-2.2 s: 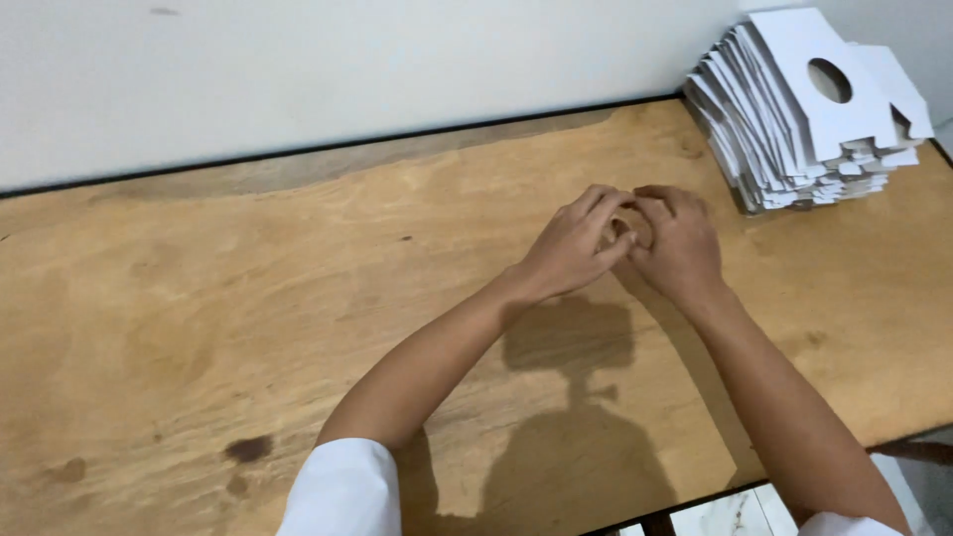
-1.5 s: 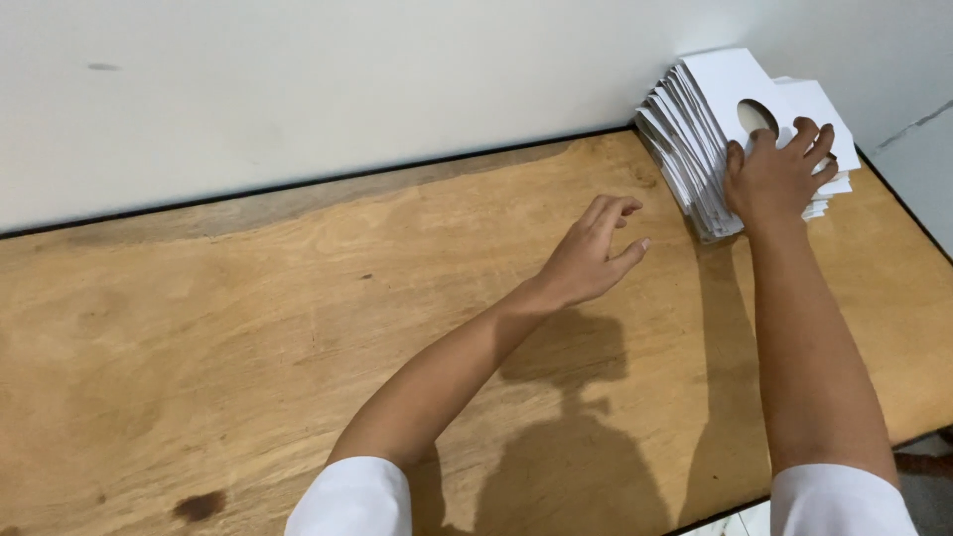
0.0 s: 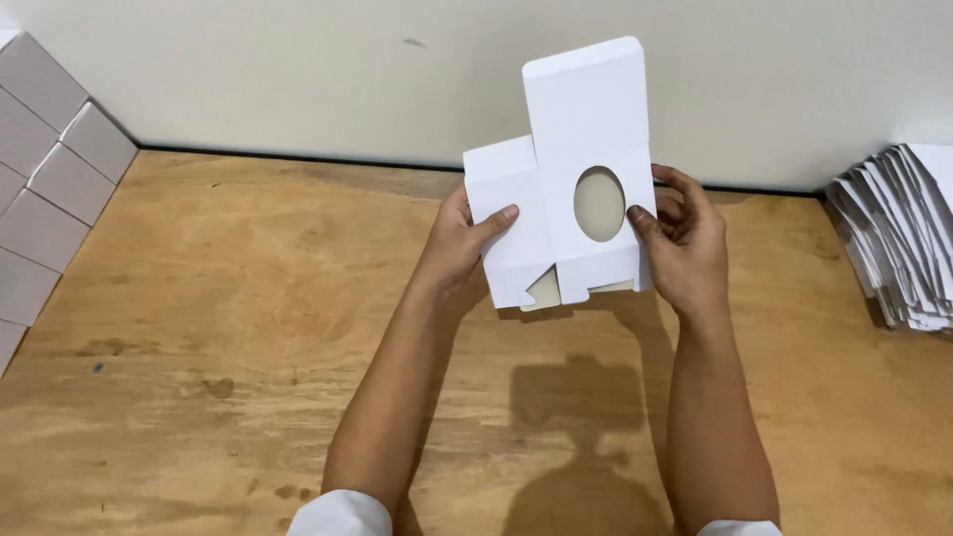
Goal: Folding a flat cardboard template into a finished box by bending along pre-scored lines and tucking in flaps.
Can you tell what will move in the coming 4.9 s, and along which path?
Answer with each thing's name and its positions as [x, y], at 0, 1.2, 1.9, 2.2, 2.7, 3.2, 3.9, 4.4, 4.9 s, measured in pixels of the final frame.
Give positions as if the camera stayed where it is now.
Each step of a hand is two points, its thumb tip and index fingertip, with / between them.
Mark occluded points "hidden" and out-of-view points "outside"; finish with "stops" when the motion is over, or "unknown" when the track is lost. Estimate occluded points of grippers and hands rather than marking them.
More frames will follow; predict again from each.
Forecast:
white cardboard box template with oval window: [569, 194] [556, 275] [562, 292] [552, 290] [560, 293] [550, 305] [574, 194] [559, 275] [563, 269]
left hand: [535, 208]/[517, 184] [553, 232]/[544, 246] [528, 248]/[547, 258] [513, 253]/[559, 251] [553, 246]/[574, 245] [534, 264]/[564, 263] [469, 162]/[427, 122] [558, 245]/[541, 245] [555, 230]/[540, 242]
right hand: [634, 213]/[656, 171] [652, 249]/[646, 257] [635, 252]/[624, 257] [599, 258]/[604, 262] [597, 255]/[595, 258] [593, 255]/[587, 266] [673, 206]/[673, 207] [605, 250]/[602, 243] [637, 245]/[657, 248]

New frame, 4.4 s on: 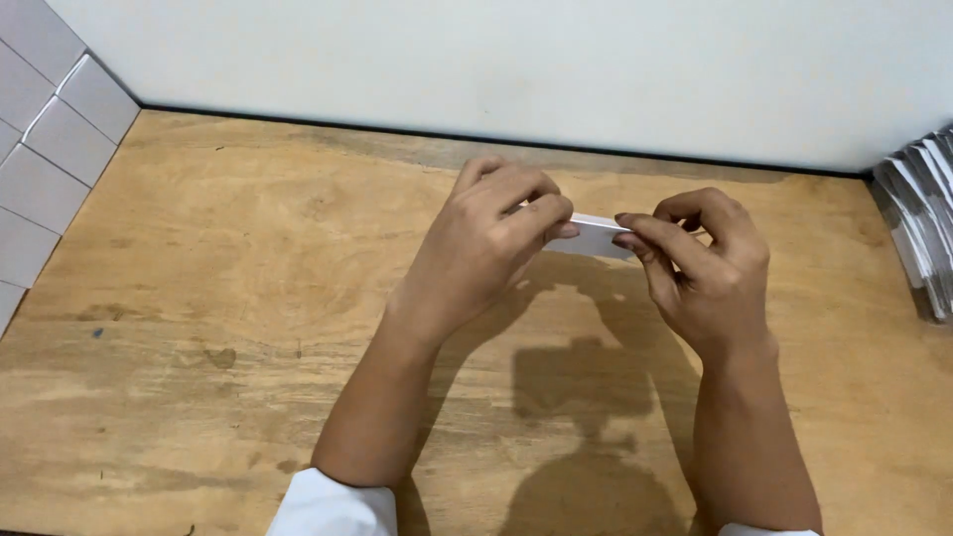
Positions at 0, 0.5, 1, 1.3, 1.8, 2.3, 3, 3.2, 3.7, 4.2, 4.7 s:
white cardboard box template with oval window: [593, 235] [603, 224] [594, 226] [597, 225] [616, 233] [616, 231] [597, 246] [593, 237] [597, 246] [597, 203] [627, 152]
left hand: [579, 218]/[561, 218] [578, 199]/[562, 213] [553, 197]/[555, 209] [542, 185]/[560, 193] [598, 217]/[590, 218] [603, 217]/[600, 223] [591, 246]/[577, 238] [558, 234]/[570, 243] [594, 232]/[578, 235] [549, 180]/[498, 106] [570, 191]/[487, 87]
right hand: [627, 224]/[625, 217] [663, 217]/[686, 218] [691, 214]/[672, 219] [672, 205]/[673, 212] [690, 221]/[665, 226] [674, 221]/[646, 235] [640, 235]/[615, 242] [627, 226]/[614, 239] [633, 225]/[620, 241] [686, 189]/[698, 180] [737, 163]/[769, 134]

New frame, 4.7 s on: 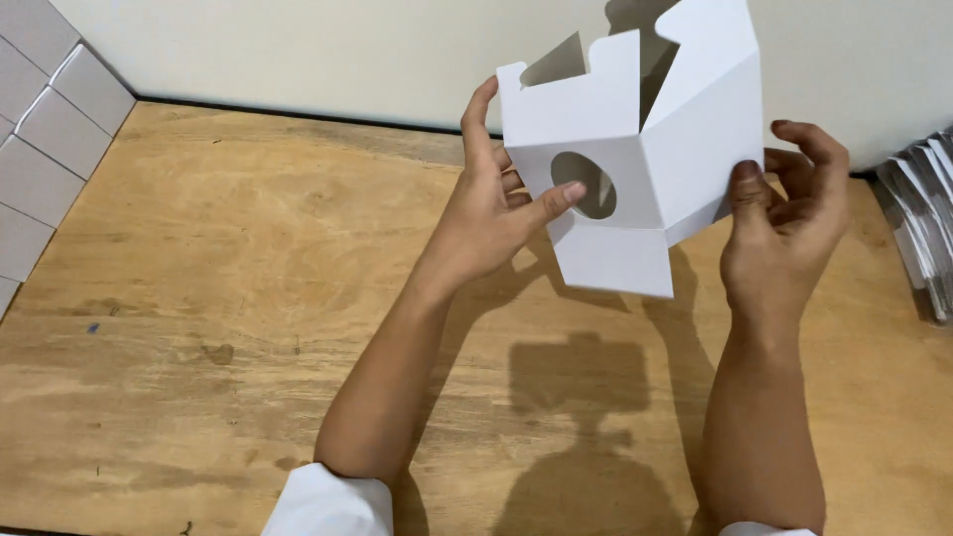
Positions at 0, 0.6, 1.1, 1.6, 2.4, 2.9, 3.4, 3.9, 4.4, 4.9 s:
white cardboard box template with oval window: [633, 149] [594, 183] [589, 233] [600, 223] [608, 234] [611, 254] [600, 226] [628, 123] [607, 227] [609, 223]
left hand: [574, 188]/[491, 81] [575, 161]/[502, 87] [574, 201]/[559, 201] [576, 205]/[569, 214] [551, 213]/[586, 217] [603, 228]/[595, 226] [618, 202]/[619, 169] [526, 138]/[522, 135] [574, 219]/[566, 210] [587, 212]/[579, 201]
right hand: [745, 161]/[778, 131] [652, 218]/[636, 221] [639, 234]/[645, 227] [672, 213]/[655, 216] [656, 211]/[641, 228] [659, 224]/[633, 231] [671, 210]/[658, 215] [723, 163]/[735, 170] [660, 209]/[675, 194] [663, 203]/[666, 208]

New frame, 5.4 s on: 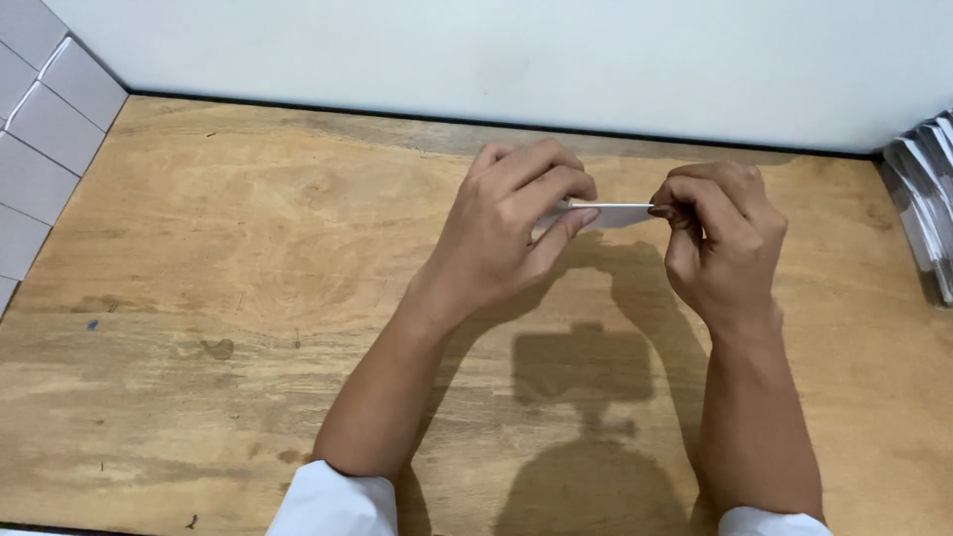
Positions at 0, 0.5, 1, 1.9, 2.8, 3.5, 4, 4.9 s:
white cardboard box template with oval window: [610, 213] [611, 203] [604, 198] [601, 220] [563, 239] [501, 288] [524, 284] [514, 280]
left hand: [591, 211]/[592, 194] [587, 192]/[602, 197] [593, 200]/[590, 212] [611, 206]/[616, 166] [543, 218]/[531, 186] [451, 248]/[493, 245] [543, 356]/[509, 290] [529, 318]/[505, 308]
right hand: [691, 201]/[662, 205] [644, 195]/[641, 207] [629, 199]/[627, 206] [633, 201]/[636, 209] [622, 222]/[592, 191] [529, 375]/[538, 273] [567, 326]/[562, 264] [549, 310]/[546, 251]

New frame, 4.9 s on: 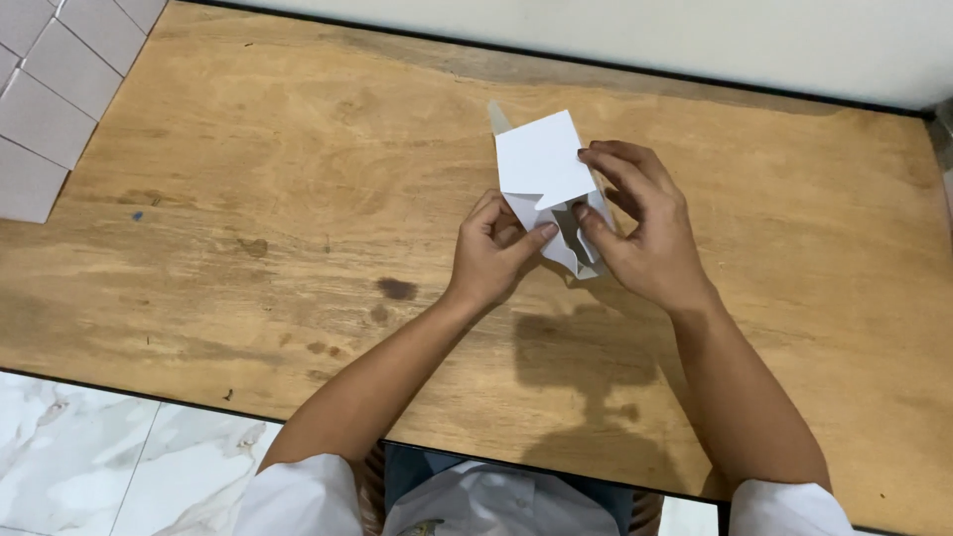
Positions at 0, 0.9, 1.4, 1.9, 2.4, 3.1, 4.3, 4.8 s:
white cardboard box template with oval window: [546, 186] [517, 175] [551, 164] [609, 159] [614, 146] [626, 153] [617, 168] [623, 168]
left hand: [557, 227]/[533, 219] [524, 203]/[505, 185] [545, 213]/[547, 216] [577, 173]/[555, 155] [598, 145]/[557, 158] [601, 162]/[579, 157] [604, 176]/[591, 184] [598, 176]/[588, 178]
right hand: [579, 213]/[582, 152] [536, 268]/[528, 266] [559, 206]/[563, 204] [642, 161]/[635, 171] [676, 155]/[664, 161] [682, 159]/[673, 168] [625, 179]/[623, 185] [641, 174]/[634, 175]

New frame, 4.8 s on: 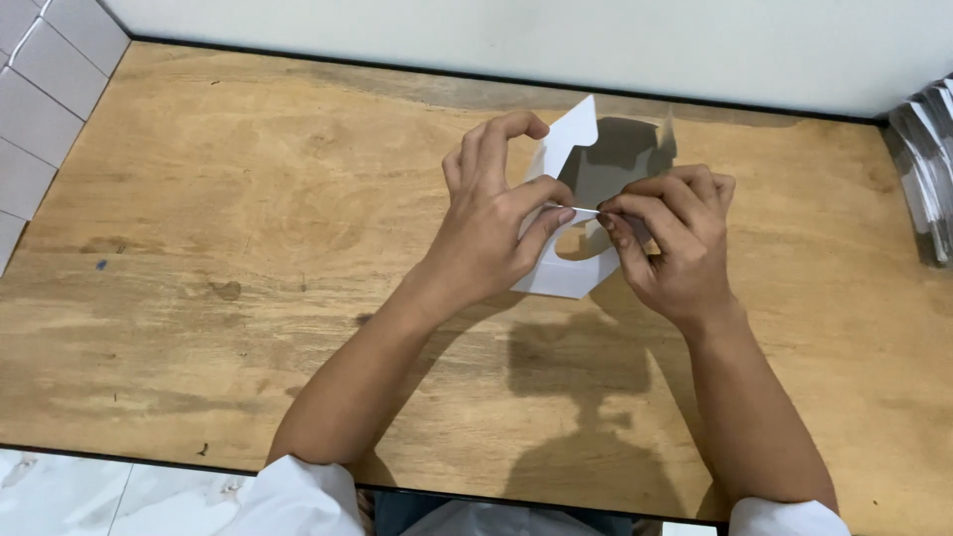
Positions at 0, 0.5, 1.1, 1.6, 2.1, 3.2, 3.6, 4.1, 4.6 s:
white cardboard box template with oval window: [593, 201] [584, 194] [580, 188] [595, 200] [592, 156] [594, 167] [593, 158] [600, 160] [593, 154]
left hand: [569, 210]/[559, 211] [552, 186]/[546, 192] [531, 179]/[526, 180] [574, 211]/[565, 198] [547, 176]/[550, 177] [583, 237]/[555, 102] [585, 241]/[560, 104] [593, 245]/[563, 108] [580, 228]/[547, 90]
right hand: [611, 206]/[604, 207] [657, 206]/[656, 202] [652, 202]/[650, 196] [639, 200]/[639, 210] [609, 190]/[617, 205] [613, 189]/[608, 199] [590, 215]/[596, 210] [589, 221]/[590, 213] [660, 189]/[668, 185]

